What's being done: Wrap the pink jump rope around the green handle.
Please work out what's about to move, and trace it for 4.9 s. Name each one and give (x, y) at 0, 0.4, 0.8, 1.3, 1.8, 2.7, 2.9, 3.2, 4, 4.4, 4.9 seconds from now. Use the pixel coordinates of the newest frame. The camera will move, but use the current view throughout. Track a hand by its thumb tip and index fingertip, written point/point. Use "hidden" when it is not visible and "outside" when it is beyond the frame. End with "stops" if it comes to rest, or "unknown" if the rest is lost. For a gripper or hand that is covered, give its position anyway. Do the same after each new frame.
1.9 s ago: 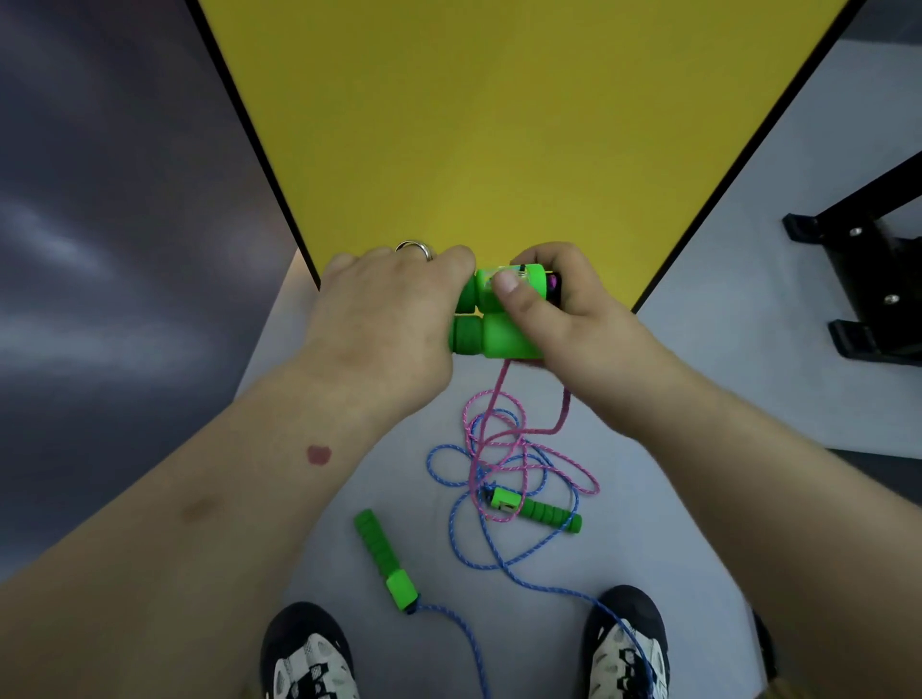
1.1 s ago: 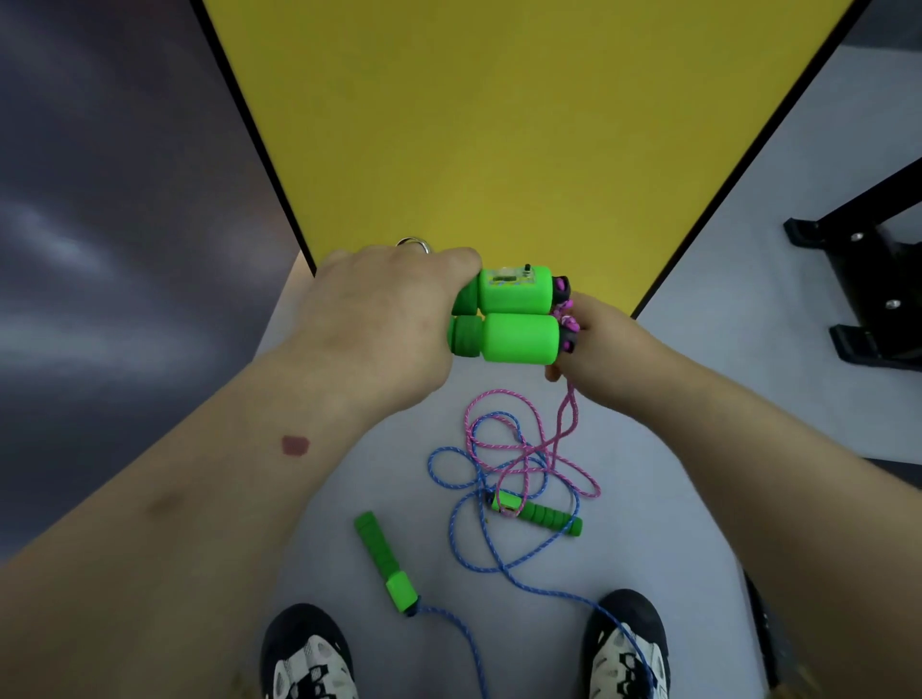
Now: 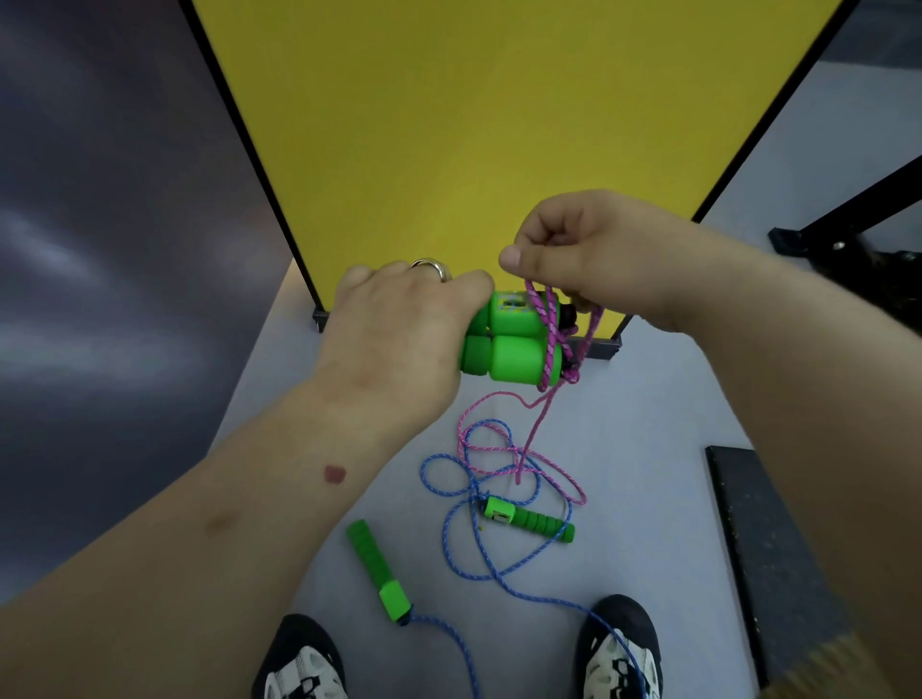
pink jump rope with green handles: (516, 337) (512, 317) (493, 298) (480, 318) (505, 341) (500, 312) (493, 310) (490, 312) (516, 347) (525, 334) (509, 300)
left hand: (426, 330)/(467, 311) (417, 322)/(453, 290) (396, 315)/(427, 285) (400, 327)/(434, 300) (420, 333)/(459, 310) (402, 321)/(435, 292) (398, 321)/(431, 293) (399, 322)/(433, 291) (426, 331)/(460, 314) (439, 331)/(473, 302) (413, 314)/(442, 285)
right hand: (493, 256)/(522, 273) (534, 314)/(526, 312) (503, 340)/(495, 385) (506, 330)/(502, 351) (504, 275)/(519, 270) (510, 363)/(502, 402) (494, 362)/(486, 413) (489, 361)/(488, 396) (500, 262)/(510, 269) (486, 261)/(509, 288) (501, 347)/(504, 362)

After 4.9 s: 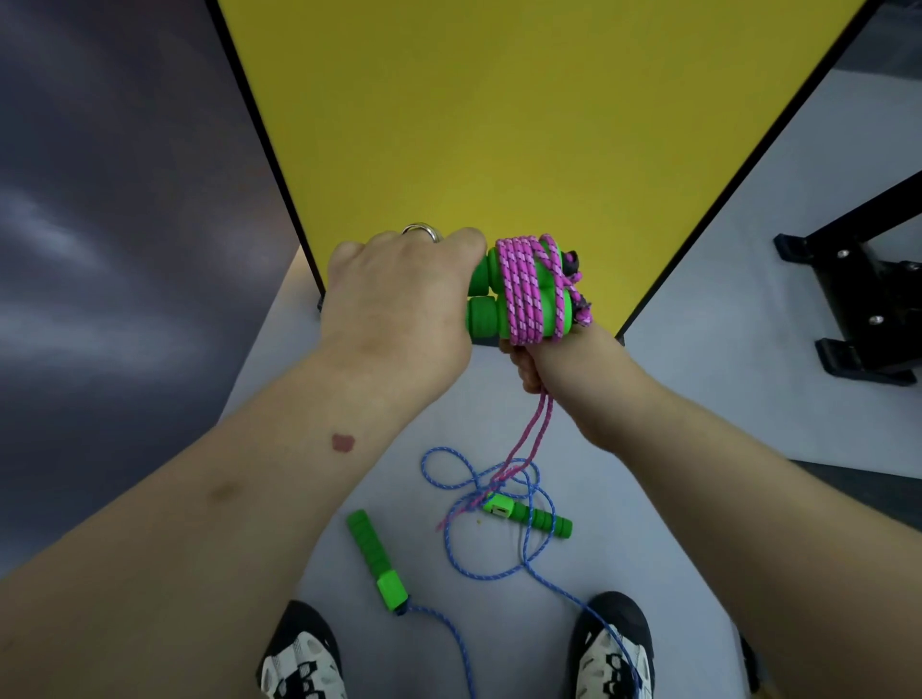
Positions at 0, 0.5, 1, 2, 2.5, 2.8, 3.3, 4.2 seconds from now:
pink jump rope with green handles: (521, 293) (503, 292) (502, 331) (512, 341) (510, 358) (523, 349) (505, 274) (513, 265)
left hand: (426, 304)/(457, 276) (414, 303)/(444, 271) (437, 313)/(467, 286) (435, 320)/(469, 304) (431, 337)/(469, 321) (446, 329)/(481, 309) (427, 295)/(439, 269) (391, 283)/(416, 250)
right hand: (511, 340)/(514, 355) (494, 355)/(472, 381) (518, 275)/(493, 286) (498, 258)/(522, 280) (499, 241)/(524, 267) (494, 252)/(516, 276) (513, 325)/(529, 341) (487, 344)/(486, 364)

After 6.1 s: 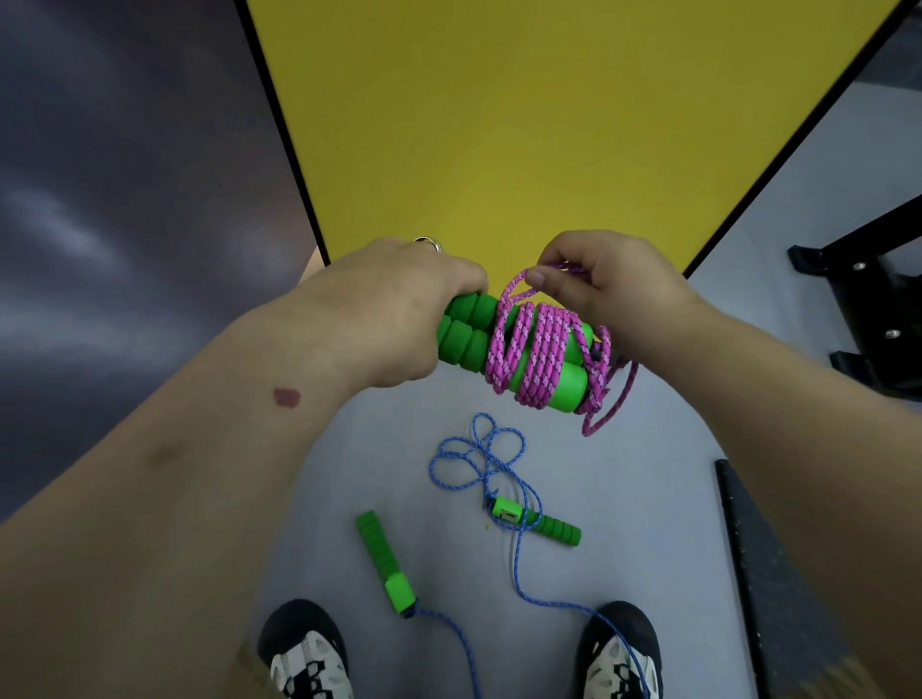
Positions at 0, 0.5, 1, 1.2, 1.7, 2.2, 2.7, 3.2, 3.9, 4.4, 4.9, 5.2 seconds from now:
pink jump rope with green handles: (526, 353) (549, 293) (531, 256) (516, 249) (519, 318) (547, 334) (550, 359) (568, 355) (491, 252) (492, 313) (519, 292) (525, 266)
left hand: (408, 326)/(472, 309) (430, 314)/(474, 280) (404, 274)/(439, 238) (400, 279)/(434, 248) (418, 295)/(447, 279) (431, 310)/(458, 307) (434, 328)/(483, 311) (445, 329)/(483, 325) (391, 287)/(412, 252) (402, 291)/(428, 276) (503, 318)/(478, 217) (509, 254)/(473, 165)
right hand: (527, 271)/(541, 281) (521, 347)/(529, 340) (488, 318)/(499, 363) (502, 336)/(503, 355) (522, 248)/(472, 222) (528, 226)/(484, 193) (550, 92)/(532, 118) (558, 196)/(543, 178) (480, 368)/(441, 368) (465, 265)/(468, 282) (503, 233)/(497, 244) (528, 190)/(524, 207)

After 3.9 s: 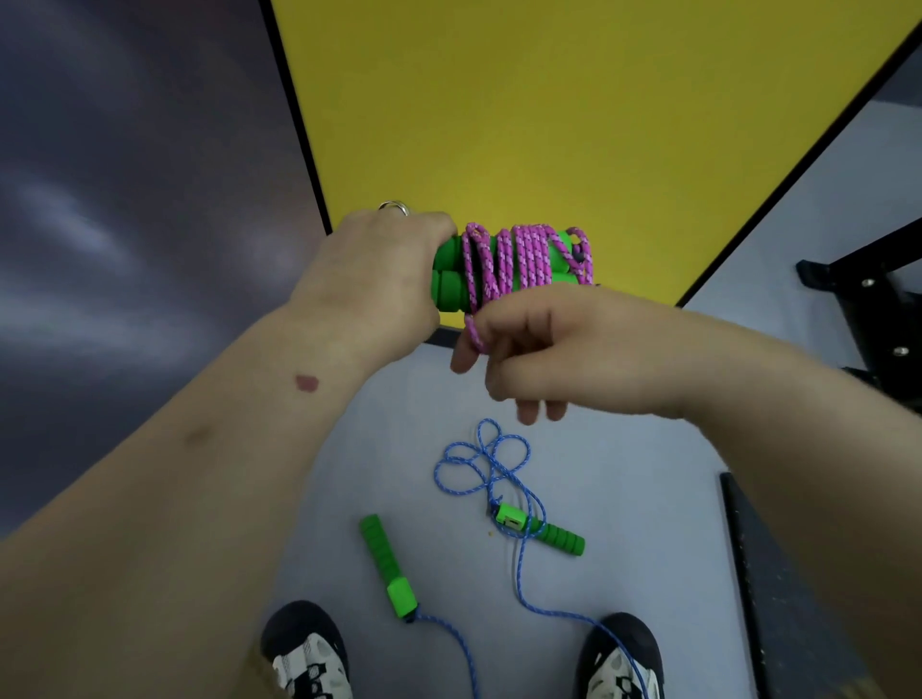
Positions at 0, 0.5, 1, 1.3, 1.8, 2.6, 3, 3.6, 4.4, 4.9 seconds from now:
pink jump rope with green handles: (511, 261) (510, 321) (538, 301) (545, 275) (500, 360) (492, 370) (486, 368) (502, 338) (511, 282) (510, 254)
left hand: (409, 292)/(431, 259) (420, 297)/(447, 283) (520, 327)/(499, 226) (531, 263)/(497, 175) (502, 259)/(530, 236) (542, 277)/(537, 235) (530, 267)/(522, 225) (501, 215)/(490, 195) (462, 218)/(447, 168) (568, 264)/(553, 216)
right hand: (499, 375)/(460, 374) (487, 273)/(489, 290) (524, 243)/(518, 253) (550, 201)/(545, 218) (508, 226)/(505, 237) (533, 220)/(532, 237) (518, 243)/(510, 244) (508, 261)/(484, 248) (541, 280)/(525, 285) (537, 292)/(529, 214)

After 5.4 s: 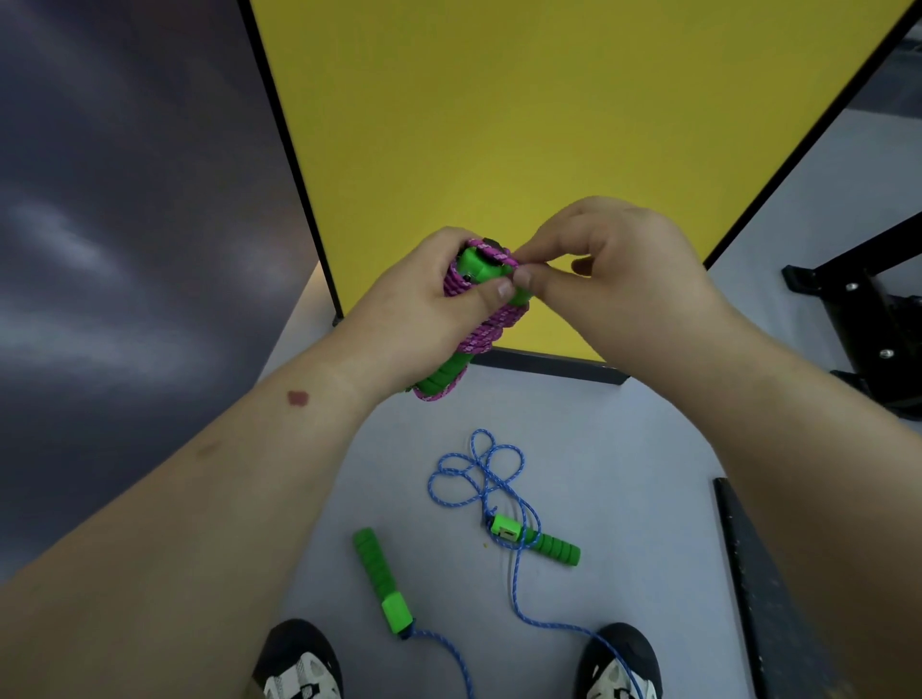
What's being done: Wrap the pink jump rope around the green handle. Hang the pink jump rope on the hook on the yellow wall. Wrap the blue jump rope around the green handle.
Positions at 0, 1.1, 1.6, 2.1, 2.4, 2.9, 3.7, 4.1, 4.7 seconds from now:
pink jump rope with green handles: (483, 324) (487, 333) outside hidden hidden hidden hidden hidden hidden
left hand: (513, 279)/(502, 268) (477, 172)/(494, 153) unknown
right hand: (512, 271)/(507, 267) (547, 166)/(545, 142) unknown

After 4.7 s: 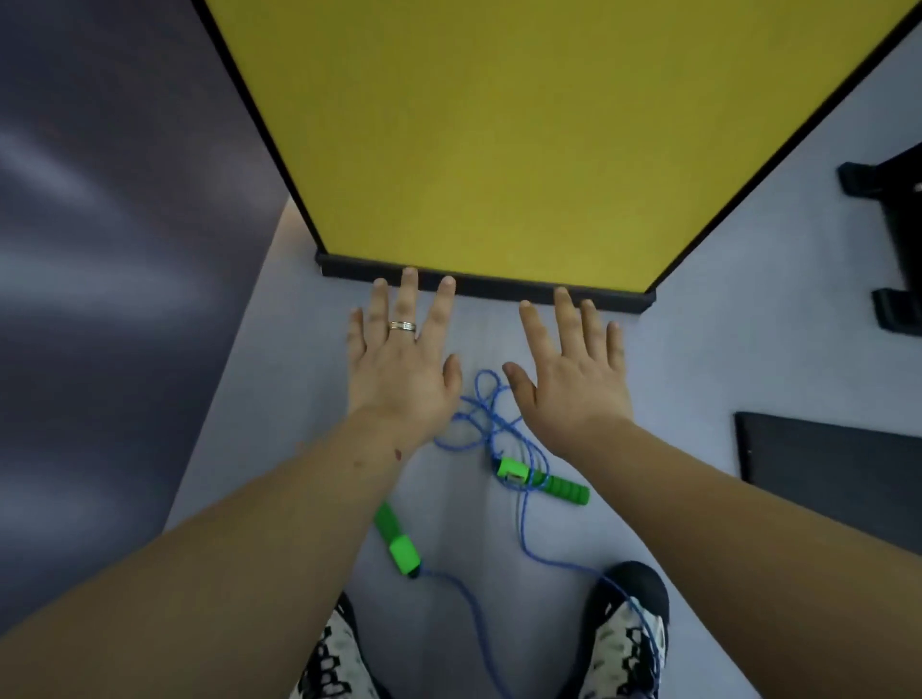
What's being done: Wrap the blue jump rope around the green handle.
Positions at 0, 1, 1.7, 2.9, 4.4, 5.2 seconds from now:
blue jump rope with green handles: (520, 474) (506, 454) (506, 444) (472, 483) (523, 452) (522, 454)
left hand: (456, 354)/(440, 275) (458, 446)/(457, 386) (501, 441)/(486, 337) (520, 422)/(513, 424) (556, 422)/(549, 431) (555, 422)/(550, 428)
right hand: (512, 357)/(532, 299) (515, 487)/(498, 477) (517, 437)/(494, 397) (549, 375)/(544, 378) (606, 358)/(587, 356) (642, 338)/(623, 345)

